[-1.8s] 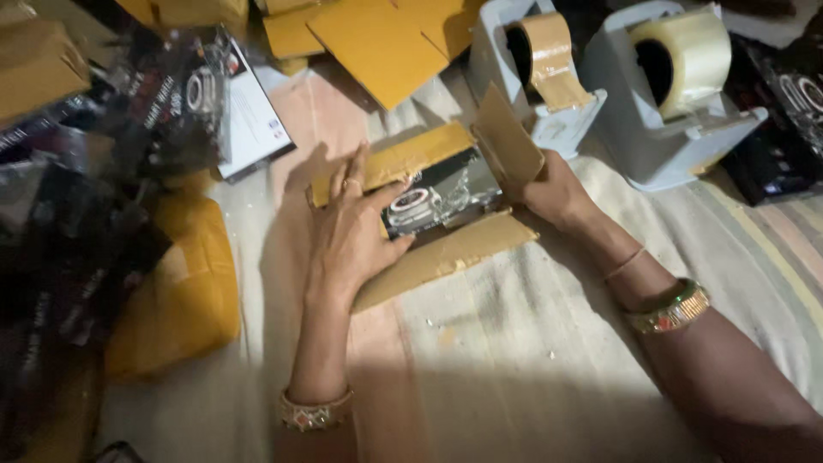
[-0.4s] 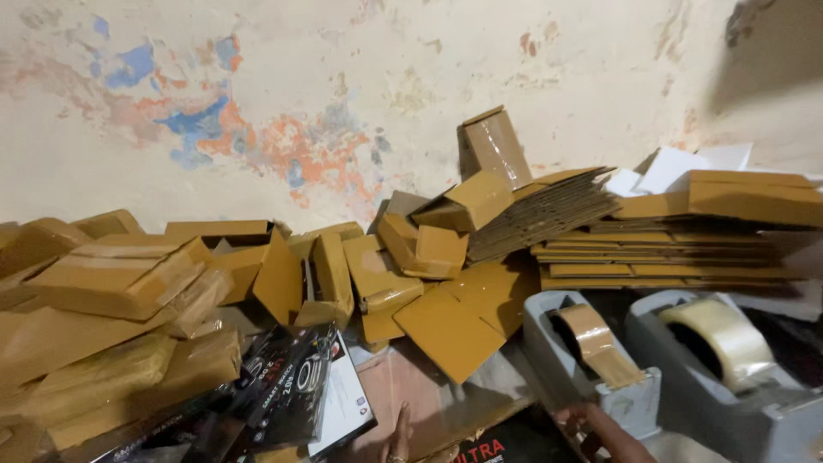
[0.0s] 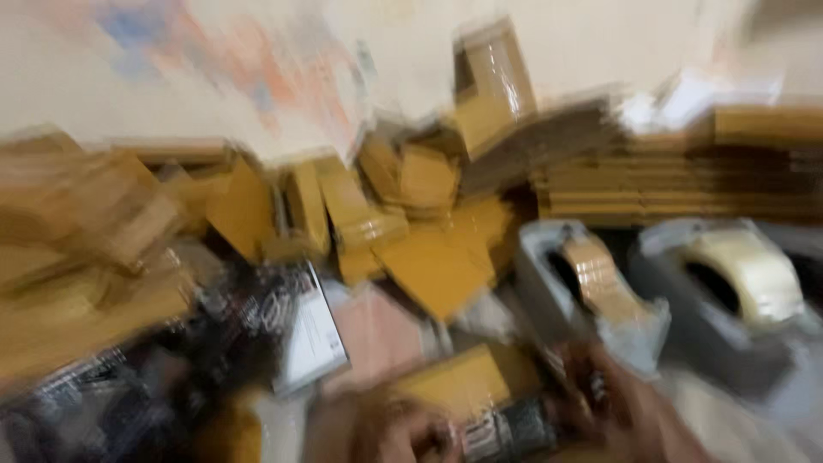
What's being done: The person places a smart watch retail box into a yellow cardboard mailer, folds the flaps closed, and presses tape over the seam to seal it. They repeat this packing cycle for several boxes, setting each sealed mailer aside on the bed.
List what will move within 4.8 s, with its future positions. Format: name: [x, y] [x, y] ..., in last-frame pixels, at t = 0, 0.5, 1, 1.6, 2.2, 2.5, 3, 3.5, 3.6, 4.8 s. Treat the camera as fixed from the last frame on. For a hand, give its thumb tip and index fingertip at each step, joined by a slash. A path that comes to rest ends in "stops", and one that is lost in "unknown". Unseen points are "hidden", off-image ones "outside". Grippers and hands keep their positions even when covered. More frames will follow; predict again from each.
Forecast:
yellow cardboard mailer: [476, 405] [476, 436] [468, 426] [467, 426] [477, 415] [473, 421] [475, 417] [486, 415] [488, 414] [517, 408]
left hand: [467, 415]/[448, 395] outside/[432, 439] [408, 444]/[398, 408] [409, 439]/[396, 399] [458, 448]/[388, 372] [457, 445]/[396, 368] [430, 435]/[408, 416] [448, 447]/[425, 385] [450, 446]/[418, 375] [480, 437]/[431, 355]
right hand: [541, 388]/[552, 345] [557, 413]/[563, 377] [567, 398]/[572, 361] [560, 407]/[549, 381] [561, 403]/[553, 339] [551, 415]/[534, 371] [549, 400]/[549, 352] [546, 408]/[537, 347] [547, 407]/[537, 346] [554, 377]/[563, 337]

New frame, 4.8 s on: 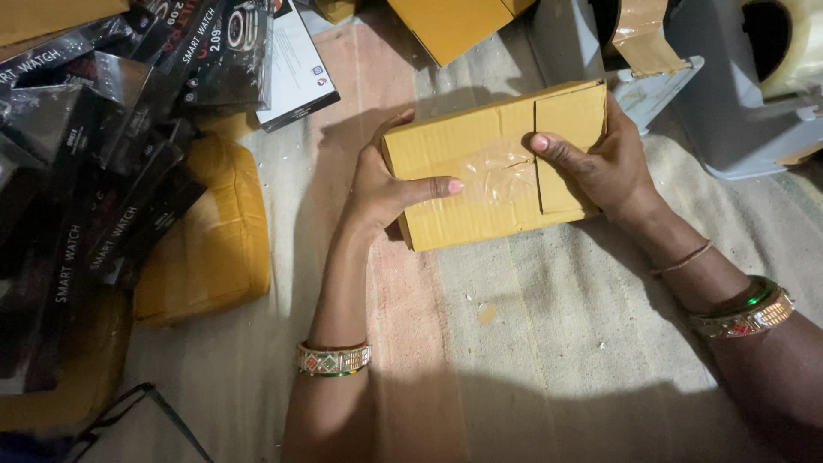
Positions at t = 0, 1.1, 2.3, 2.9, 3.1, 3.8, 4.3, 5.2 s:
yellow cardboard mailer: [495, 167] [487, 166] [474, 197] [472, 175] [469, 181] [464, 168] [453, 165] [439, 163]
left hand: [458, 188]/[419, 115] [448, 171]/[410, 113] [483, 230]/[453, 251] [468, 219]/[456, 119] [452, 211]/[418, 114] [435, 220]/[417, 170] [398, 182]/[377, 135] [520, 220]/[454, 108]
right hand: [539, 141]/[558, 105] [535, 145]/[585, 72] [529, 183]/[547, 106] [524, 178]/[555, 104] [523, 192]/[549, 110] [577, 201]/[523, 150] [538, 152]/[534, 113] [528, 160]/[524, 115]

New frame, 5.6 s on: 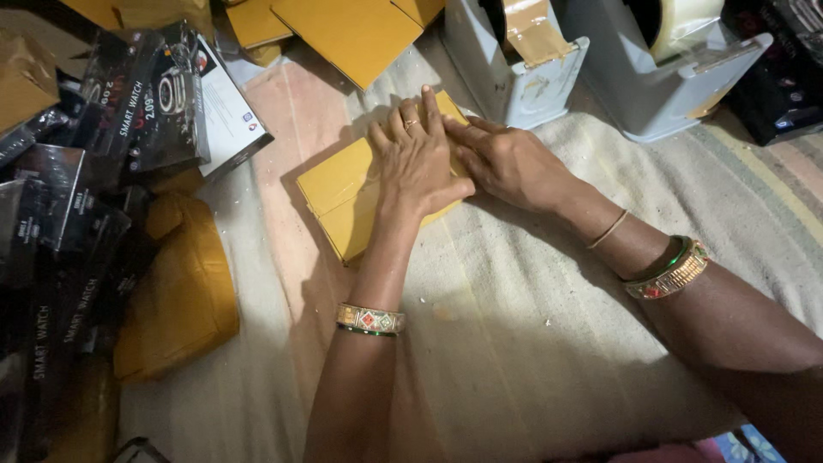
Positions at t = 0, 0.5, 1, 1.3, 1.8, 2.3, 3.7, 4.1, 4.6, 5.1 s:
grey dispenser with clear tape: [669, 62] [669, 62] [669, 62] [669, 62] [669, 62] [669, 62] [619, 47] [622, 54] [626, 62] [627, 73]
strip of clear tape: hidden hidden hidden hidden hidden hidden hidden [594, 43] [618, 54] [639, 122]
left hand: [465, 193]/[420, 90] [458, 202]/[364, 123] [415, 226]/[311, 156] [405, 225]/[305, 155] [457, 205]/[366, 127] [465, 202]/[377, 125] [530, 110]/[538, 13] [542, 110]/[602, 2] [545, 53]/[615, 4] [553, 139]/[562, 31]
right hand: [462, 155]/[449, 118] [458, 160]/[442, 121] [458, 155]/[445, 126] [467, 152]/[454, 124] [468, 137]/[466, 100] [494, 118]/[553, 2] [574, 94]/[678, 19] [593, 55]/[621, 73] [634, 52]/[653, 66] [638, 119]/[644, 114]

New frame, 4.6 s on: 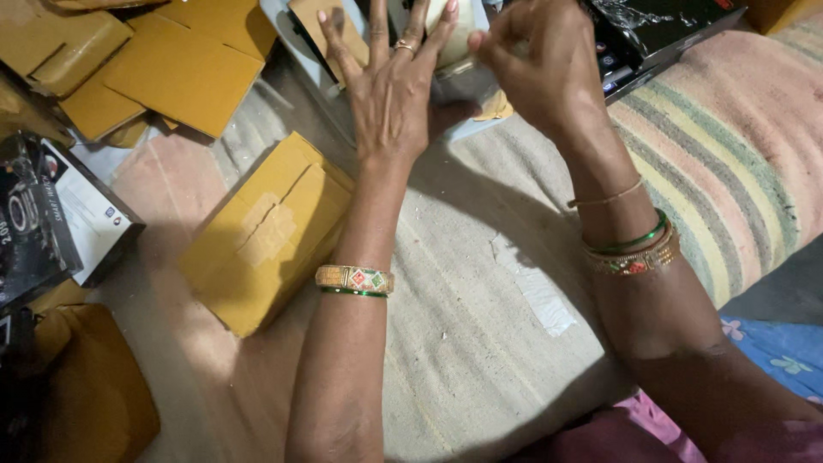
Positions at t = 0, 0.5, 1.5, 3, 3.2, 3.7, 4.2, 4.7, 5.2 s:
yellow cardboard mailer: [267, 231] [267, 231] [307, 204] [303, 225] [308, 216] [307, 217] [310, 216] stops
strip of clear tape: [465, 49] [514, 101] [306, 217] [312, 211] [313, 203] [310, 207] [312, 204] stops
left hand: [409, 59]/[452, 1] [443, 138]/[408, 39] [368, 253]/[218, 202] [290, 222]/[211, 209] [288, 222]/[208, 214] [286, 224]/[220, 213] [281, 217]/[224, 204] [261, 223]/[219, 210] [280, 220]/[221, 210]
right hand: [478, 45]/[501, 51] [513, 99]/[516, 93] [308, 210]/[312, 196] [287, 190]/[277, 133] [308, 171]/[290, 114] [305, 169]/[295, 115] [308, 159]/[295, 126] [301, 144]/[326, 114] [305, 166]/[339, 120]

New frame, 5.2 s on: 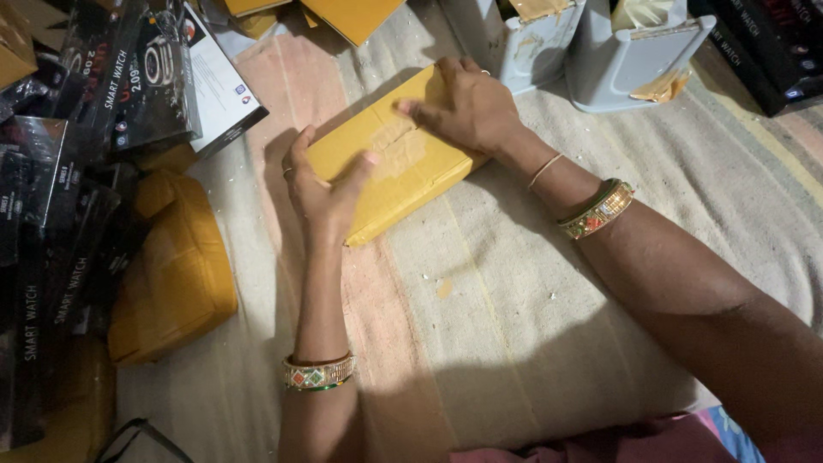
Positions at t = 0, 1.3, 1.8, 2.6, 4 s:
left hand: [363, 155]/[308, 129] [323, 140]/[309, 137] [356, 159]/[327, 137] [354, 157]/[309, 139] [315, 150]/[280, 120]
right hand: [405, 108]/[446, 72] [413, 86]/[412, 67] [414, 80]/[413, 73] [405, 127]/[420, 65] [433, 55]/[412, 67]

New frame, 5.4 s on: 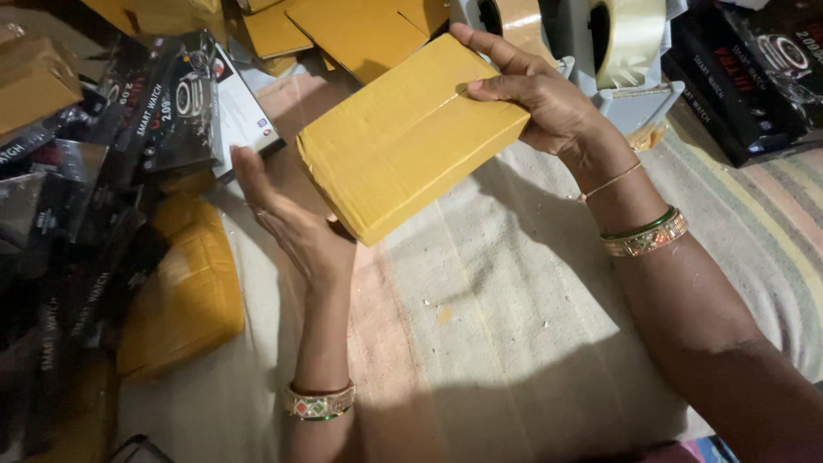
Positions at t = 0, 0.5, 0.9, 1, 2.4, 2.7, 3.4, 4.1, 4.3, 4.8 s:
yellow cardboard mailer: [411, 135] [298, 10] hidden hidden hidden hidden hidden hidden hidden hidden
creased yellow cardboard mailer: hidden hidden hidden hidden hidden hidden hidden [428, 180] [428, 190] [427, 201]
left hand: [356, 184]/[265, 170] [350, 186]/[320, 169] [356, 186]/[331, 171] [356, 186]/[333, 172] [363, 198]/[346, 182] [359, 191]/[342, 179] [361, 196]/[344, 182] [331, 177]/[328, 176] [360, 193]/[338, 179] [386, 198]/[362, 178]
right hand: [472, 90]/[454, 31] outside unknown

